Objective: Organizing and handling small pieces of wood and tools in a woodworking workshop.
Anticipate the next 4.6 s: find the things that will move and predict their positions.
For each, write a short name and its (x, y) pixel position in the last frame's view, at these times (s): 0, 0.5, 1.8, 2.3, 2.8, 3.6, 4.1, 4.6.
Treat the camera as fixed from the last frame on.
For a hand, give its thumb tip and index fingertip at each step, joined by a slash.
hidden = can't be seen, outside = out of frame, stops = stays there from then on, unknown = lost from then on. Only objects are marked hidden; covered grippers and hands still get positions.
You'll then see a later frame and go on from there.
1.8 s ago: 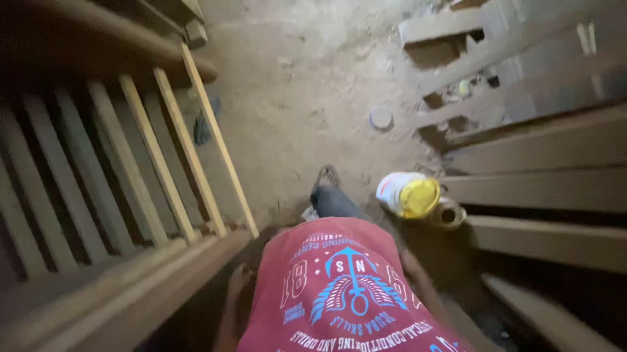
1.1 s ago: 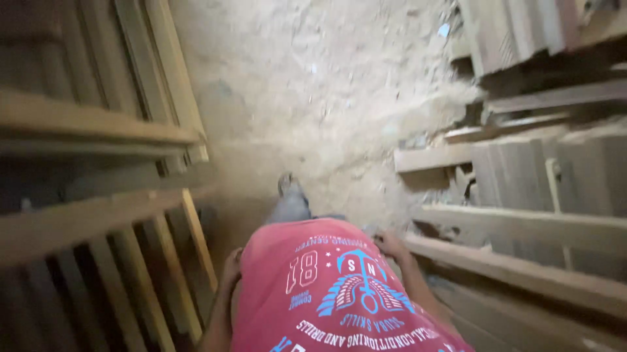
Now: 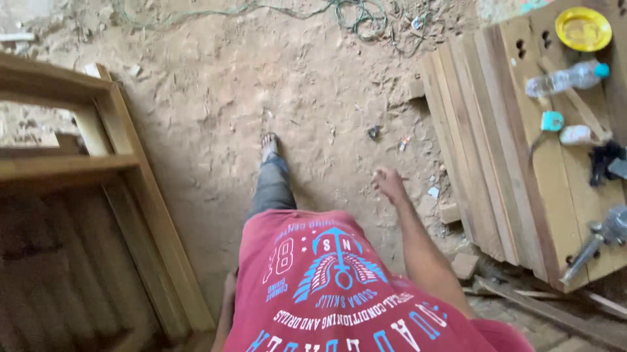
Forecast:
left hand: (251, 271)/(246, 266) (185, 12)/(178, 7) outside outside outside outside outside unknown
right hand: (375, 174)/(372, 178) (362, 148)/(364, 150) outside outside outside outside outside outside

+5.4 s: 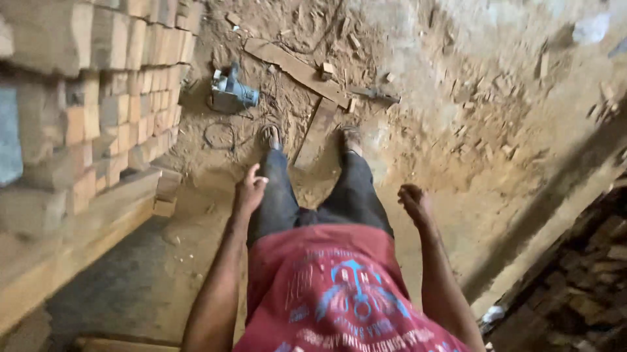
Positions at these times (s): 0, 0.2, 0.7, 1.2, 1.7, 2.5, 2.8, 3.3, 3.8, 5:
long pale wooden plank: (299, 70) (299, 70) (299, 70) (305, 74) (313, 82) (298, 102) (294, 100) (286, 96) (294, 126) (530, 176)
short brown wooden plank: (315, 132) (315, 132) (315, 132) (315, 132) (315, 132) (315, 132) (318, 125) (320, 122) (421, 164) (601, 185)
left hand: (265, 180)/(258, 166) (284, 175)/(282, 161) (309, 152)/(304, 140) (318, 130)/(312, 122) (315, 129)/(309, 120) (304, 141)/(284, 136) (299, 132)/(279, 129) (293, 134)/(271, 127) (295, 156)/(276, 141) (607, 202)/(581, 177)
right hand: (401, 192)/(401, 189) (379, 198)/(382, 196) (346, 136)/(348, 131) (340, 108)/(349, 90) (341, 111)/(348, 93) (311, 148)/(306, 148) (309, 138)/(326, 139) (311, 131)/(325, 129) (424, 173)/(426, 171) (579, 176)/(548, 174)

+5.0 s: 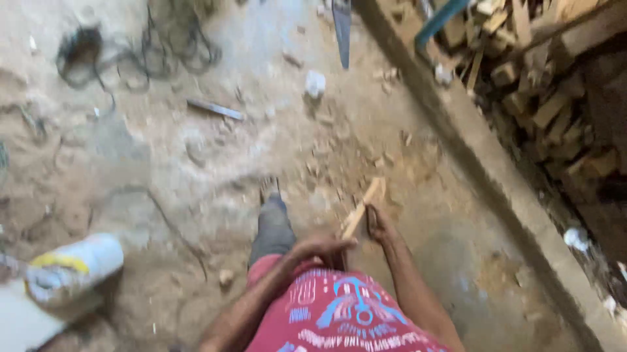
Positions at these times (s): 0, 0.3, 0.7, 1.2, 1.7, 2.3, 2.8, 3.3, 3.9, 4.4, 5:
long pale wooden plank: (359, 215) (336, 187) (314, 117) (314, 54) (359, 73) outside outside outside outside outside hidden
short brown wooden plank: (364, 210) (330, 158) (310, 61) outside outside outside outside hidden hidden hidden hidden
left hand: (353, 246)/(345, 226) (326, 189)/(314, 159) (300, 83)/(279, 60) outside outside outside unknown
right hand: (364, 200)/(357, 211) (334, 150)/(328, 164) (324, 66)/(314, 71) outside outside/(344, 2) outside outside outside outside outside outside

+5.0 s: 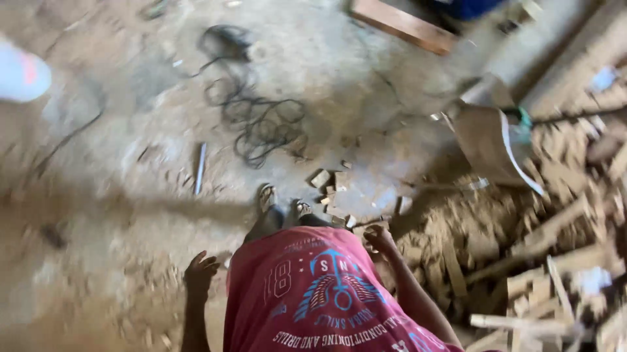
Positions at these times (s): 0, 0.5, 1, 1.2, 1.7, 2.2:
left hand: (212, 265)/(205, 252) (279, 340)/(269, 330) (269, 331)/(265, 322) (244, 327)/(234, 321) (198, 347)/(187, 347) outside/(164, 350)
right hand: (364, 234)/(366, 229) (362, 209)/(360, 206) (343, 200)/(343, 199) (330, 203)/(331, 199) (262, 206)/(258, 205) (140, 194)/(143, 191)

